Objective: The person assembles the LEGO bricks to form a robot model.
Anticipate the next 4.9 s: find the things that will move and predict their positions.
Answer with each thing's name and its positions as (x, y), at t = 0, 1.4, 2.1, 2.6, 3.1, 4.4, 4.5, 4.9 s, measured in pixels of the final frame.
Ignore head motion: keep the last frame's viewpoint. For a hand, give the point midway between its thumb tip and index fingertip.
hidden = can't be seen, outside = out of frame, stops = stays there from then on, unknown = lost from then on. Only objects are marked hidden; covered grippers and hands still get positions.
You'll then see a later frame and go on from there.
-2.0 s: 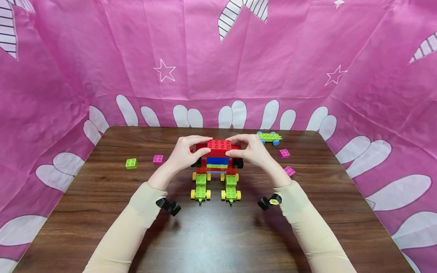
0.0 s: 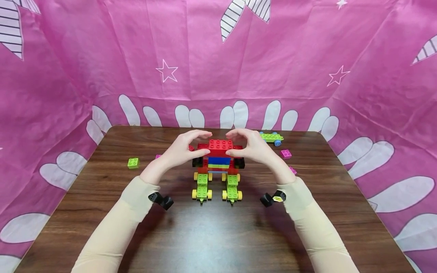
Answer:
pink 2x2 brick: (158, 156) (158, 156) (160, 158) (159, 158) (165, 150) (192, 142) (193, 142) (197, 144)
left hand: (214, 143) (164, 155) (164, 159) (165, 159) (170, 149) (198, 142) (199, 143) (202, 144)
right hand: (230, 145) (218, 145) stops

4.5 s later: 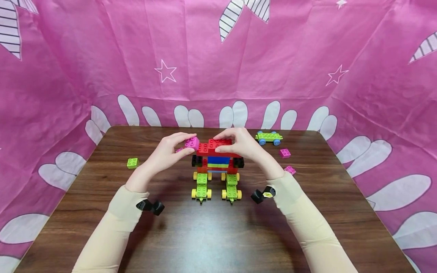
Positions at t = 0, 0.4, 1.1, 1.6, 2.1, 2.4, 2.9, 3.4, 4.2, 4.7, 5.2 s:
left hand: (198, 144) (201, 145) (203, 146) (204, 147) (205, 148) (205, 147) (204, 147) (196, 136) (184, 137) (186, 145) (186, 150)
right hand: (217, 145) (217, 145) (218, 146) (218, 147) (218, 147) (218, 146) (217, 145) (217, 145) (214, 139) (203, 137) (201, 143)

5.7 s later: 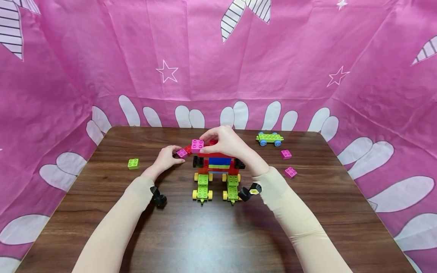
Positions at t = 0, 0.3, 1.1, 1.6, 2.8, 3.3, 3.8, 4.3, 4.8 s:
pink 2x2 brick: (182, 153) (182, 153) (175, 143) (178, 136) (189, 141) stops
left hand: (186, 155) (185, 155) (178, 144) (181, 137) (192, 142) stops

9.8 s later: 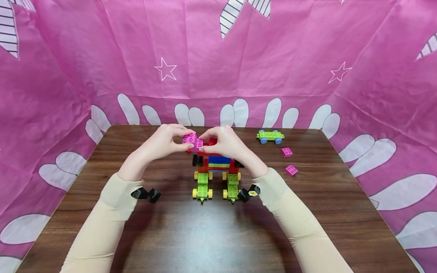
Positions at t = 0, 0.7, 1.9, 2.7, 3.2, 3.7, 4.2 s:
left hand: (197, 141) (198, 143) (198, 143) (197, 139) (199, 131) (215, 129) (238, 137)
right hand: (203, 145) (203, 146) (202, 145) (203, 144) (206, 133) (234, 125) (272, 131)

